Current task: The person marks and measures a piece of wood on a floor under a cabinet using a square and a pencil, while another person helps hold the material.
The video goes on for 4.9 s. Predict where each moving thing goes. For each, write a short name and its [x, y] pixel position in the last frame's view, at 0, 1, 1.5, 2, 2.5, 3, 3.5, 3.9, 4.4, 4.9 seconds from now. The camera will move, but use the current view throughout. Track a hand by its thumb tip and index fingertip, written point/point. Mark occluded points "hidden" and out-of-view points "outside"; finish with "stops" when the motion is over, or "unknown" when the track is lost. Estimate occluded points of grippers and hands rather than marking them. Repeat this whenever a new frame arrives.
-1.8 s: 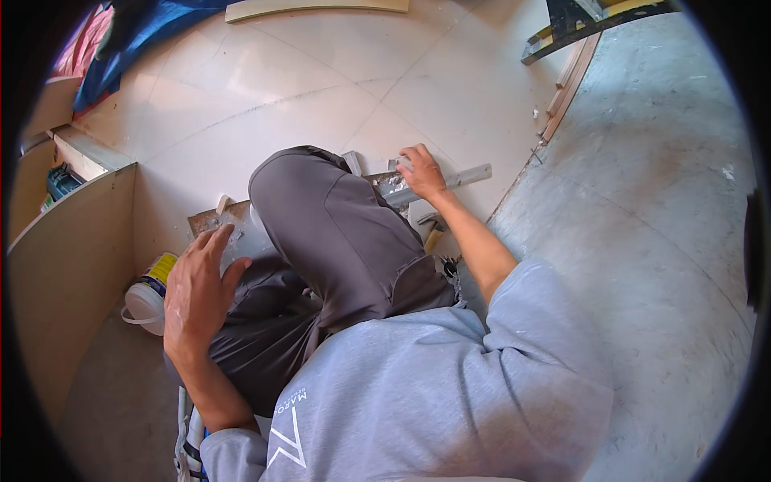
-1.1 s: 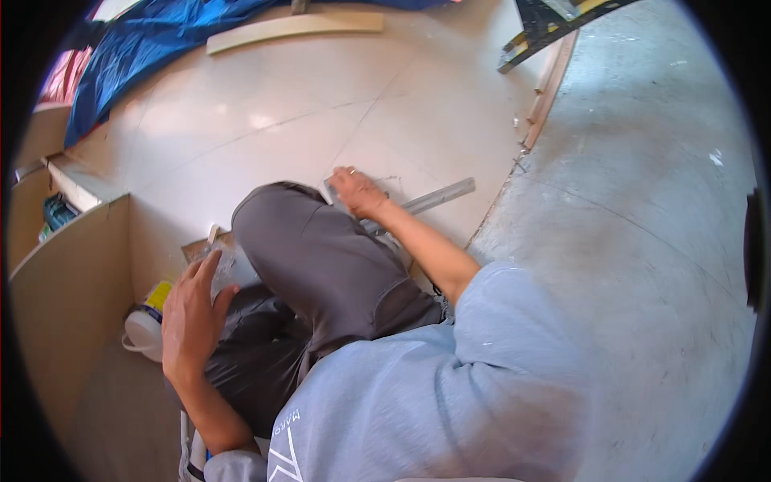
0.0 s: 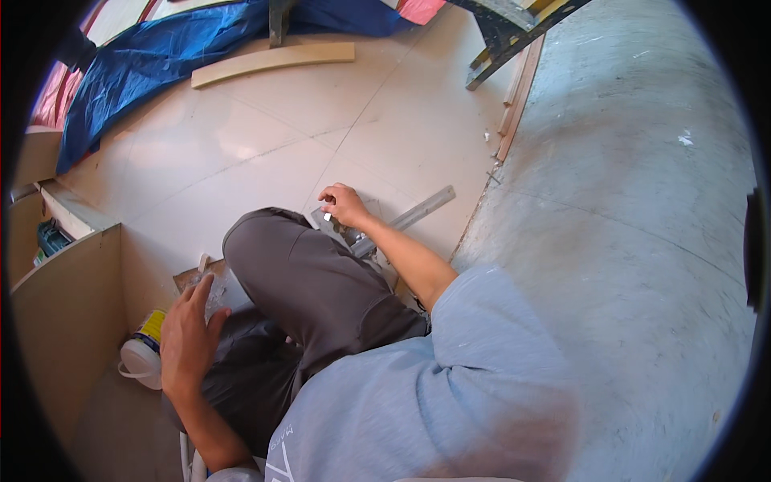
steel try square: [402, 221] [402, 221] [397, 225] [353, 207] [293, 185] [190, 152] [111, 168] [113, 174] [73, 133] [30, 240]
claw hammer with wooden handle: [395, 282] [395, 282] [395, 282] [395, 282] [395, 282] [402, 268] [395, 153] [224, 156] [124, 274] [111, 335]
left hand: [221, 313]/[205, 277] [222, 312]/[206, 276] [245, 242]/[244, 229] [281, 211]/[280, 183] [251, 204]/[247, 210] [152, 195]/[149, 200] [81, 227]/[87, 234] [109, 236]/[121, 240] [63, 258]/[66, 230] [62, 325]/[55, 307]
right hand: [322, 209]/[322, 198] [381, 247]/[375, 234] [365, 251]/[361, 238] [308, 228]/[307, 219] [443, 198]/[442, 210] [396, 274]/[409, 278] [391, 187]/[403, 191] [238, 222]/[253, 166] [194, 259]/[172, 193] [338, 84]/[343, 56]

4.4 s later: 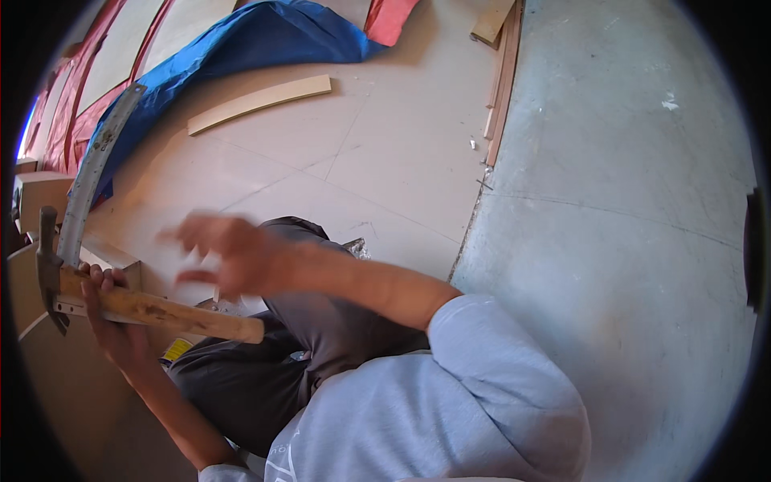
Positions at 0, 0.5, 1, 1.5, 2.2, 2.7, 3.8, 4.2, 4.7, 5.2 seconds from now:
steel try square: [82, 195] [53, 276] [57, 276] [65, 234] [69, 227] [70, 219] [73, 211] [79, 192] [72, 218] [67, 240]
claw hammer with wooden handle: [139, 307] [126, 356] [129, 385] [114, 345] [116, 344] [112, 339] [108, 326] [109, 312] [110, 328] [121, 346]
pale wooden plank: [259, 100] [259, 100] [253, 123] [348, 188] [407, 137] [451, 159] [405, 236] [438, 246] [391, 244] [348, 255]
left hand: [84, 292]/[85, 270] [85, 347]/[79, 334] [89, 367]/[84, 359] [74, 317]/[74, 306] [74, 313]/[74, 302] [72, 309]/[72, 295] [73, 293]/[75, 286] [73, 276]/[76, 269] [73, 295]/[75, 283] [82, 315]/[80, 304]
right hand: [185, 287]/[163, 237] [313, 117]/[312, 90] [292, 143]/[302, 121] [360, 247]/[379, 219] [399, 201]/[416, 182] [438, 203]/[453, 189] [391, 237]/[412, 215] [428, 240]/[449, 227] [385, 255]/[394, 232] [344, 264]/[334, 248]

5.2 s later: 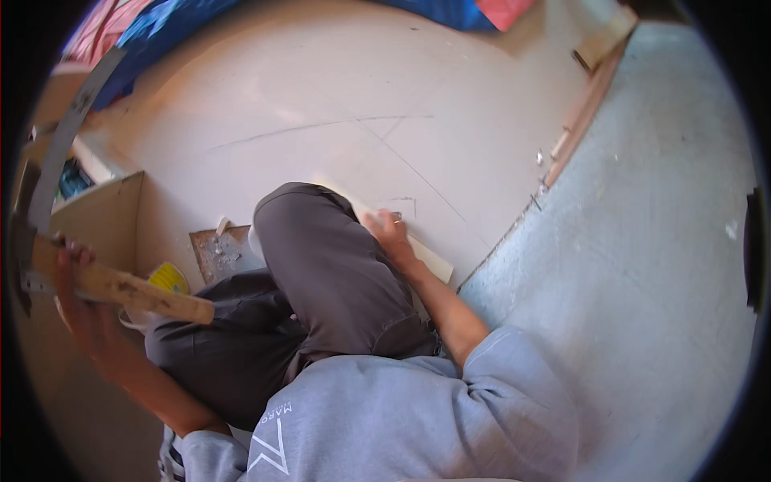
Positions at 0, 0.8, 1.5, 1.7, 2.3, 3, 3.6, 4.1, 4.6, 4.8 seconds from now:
steel try square: [52, 169] [62, 339] [58, 351] [56, 344] [59, 345] [53, 297] [49, 267] [45, 251] [36, 220] [36, 201]
claw hammer with wooden handle: [106, 284] [104, 324] [83, 329] [79, 322] [74, 325] [116, 345] [119, 344] [112, 332] [101, 308] [103, 294]
pale wooden plank: [385, 231] [402, 37] [257, 43] [230, 117] [195, 87] [244, 195] [352, 144] [398, 183] [451, 231] [451, 198]
left hand: [64, 256]/[64, 237] [67, 311]/[68, 285] [57, 316]/[65, 302] [57, 312]/[65, 301] [60, 315]/[70, 304] [67, 340]/[69, 319] [67, 330]/[67, 314] [60, 318]/[61, 301] [53, 293]/[53, 270] [50, 276]/[53, 254]
right hand: [373, 234]/[368, 214] [397, 46]/[381, 35] [256, 50]/[243, 46] [225, 128]/[217, 125] [185, 98]/[187, 93] [237, 200]/[230, 192] [342, 150]/[327, 138] [389, 184]/[398, 161] [445, 226]/[463, 212] [447, 189]/[462, 172]

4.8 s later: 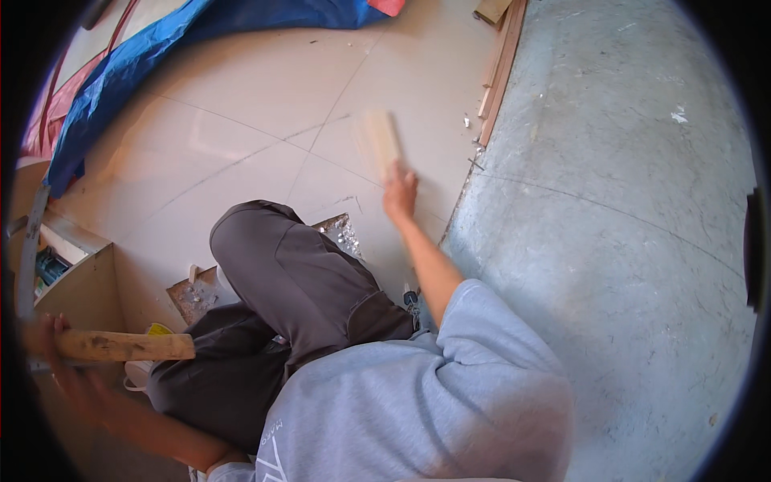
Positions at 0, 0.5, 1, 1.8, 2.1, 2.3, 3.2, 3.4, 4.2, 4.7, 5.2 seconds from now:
steel try square: [27, 268] [28, 273] [34, 285] [32, 271] [33, 274] [32, 281] [33, 266] [32, 265] [33, 252] stops
claw hammer with wooden handle: [99, 346] [98, 351] [105, 366] [104, 363] [104, 366] [104, 370] [101, 361] [102, 361] [101, 354] stops
pale wooden plank: [396, 187] [346, 120] [406, 91] [411, 97] [413, 54] [374, 88] [423, 102] [423, 87] [365, 163] [399, 158] [400, 149]
left hand: [49, 334]/[48, 316] [59, 344]/[48, 326] [72, 362]/[58, 342] [58, 344]/[60, 333] [59, 351]/[59, 337] [59, 355]/[60, 343] [59, 345]/[60, 334] [59, 344]/[60, 334] [73, 348]/[62, 329] [59, 333]/[55, 324] [58, 332]/[60, 323]
right hand: [391, 180]/[399, 160] [337, 124]/[335, 104] [398, 94]/[399, 73] [417, 110]/[407, 84] [416, 67]/[405, 51] [386, 93]/[369, 74] [427, 111]/[419, 90] [429, 100]/[419, 78] [387, 171]/[370, 149] [415, 171]/[402, 150] [415, 161]/[402, 141]

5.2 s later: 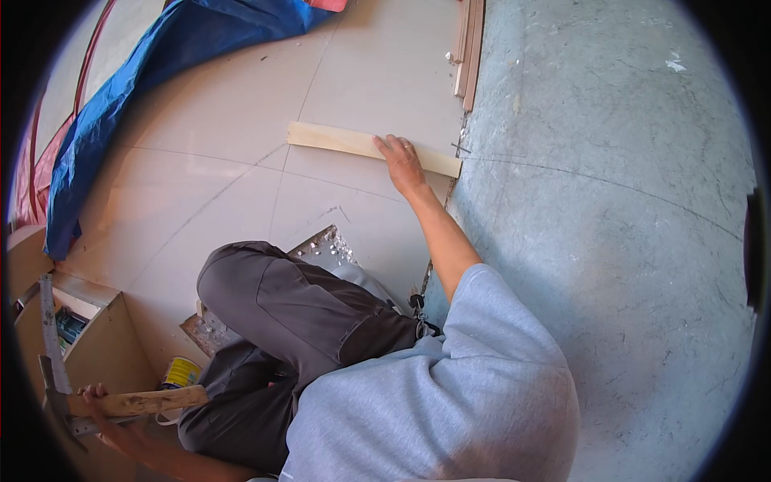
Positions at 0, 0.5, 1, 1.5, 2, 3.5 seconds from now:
steel try square: [51, 337] [50, 343] [50, 341] [49, 340] [46, 337] [50, 365]
pale wooden plank: [376, 146] [376, 146] [361, 160] [364, 179] [362, 182] [301, 181]
right hand: [394, 156]/[376, 138] [394, 154]/[378, 137] [387, 168]/[368, 151] [385, 181]/[365, 165] [381, 186]/[361, 173] [337, 186]/[308, 175]

